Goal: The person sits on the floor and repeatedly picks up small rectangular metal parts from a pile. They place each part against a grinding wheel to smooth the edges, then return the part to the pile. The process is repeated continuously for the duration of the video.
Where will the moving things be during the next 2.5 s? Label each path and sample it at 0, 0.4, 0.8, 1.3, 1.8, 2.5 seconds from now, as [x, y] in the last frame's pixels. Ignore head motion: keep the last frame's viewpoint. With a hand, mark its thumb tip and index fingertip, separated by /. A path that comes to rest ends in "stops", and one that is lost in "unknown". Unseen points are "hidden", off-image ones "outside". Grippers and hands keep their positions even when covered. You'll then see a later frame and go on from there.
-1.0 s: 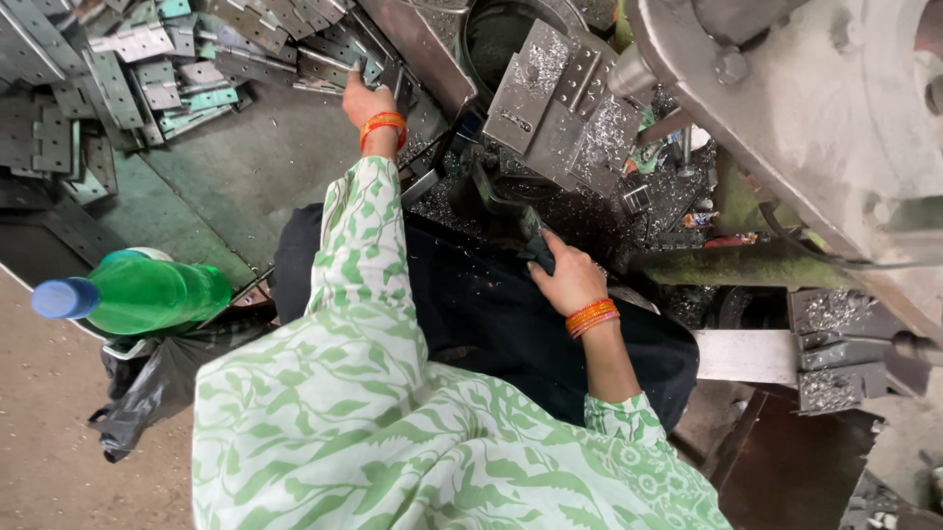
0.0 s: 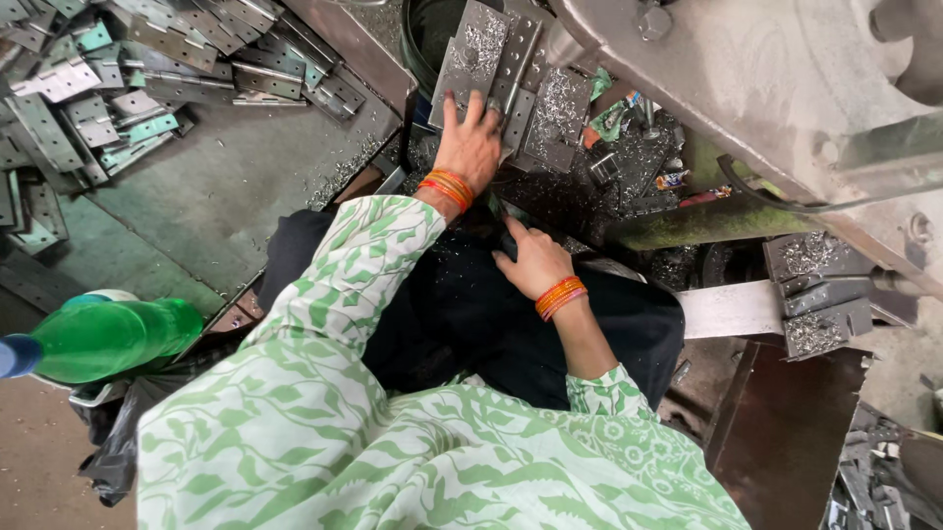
small metal hinge: [514, 121] [509, 96] [514, 86] [519, 80] [529, 72] [520, 60]
dark metal lever handle: [508, 233] [496, 258] [507, 246] [499, 263] [497, 270] [496, 261]
left hand: [492, 150]/[488, 134] [496, 143]/[491, 129] [499, 137]/[496, 123] [500, 133]/[496, 120] [506, 125]/[505, 108] [503, 119]/[504, 99]
right hand: [496, 255]/[508, 216] [481, 290]/[500, 241] [497, 276]/[514, 228] [490, 291]/[510, 240] [484, 294]/[502, 246] [491, 290]/[506, 240]

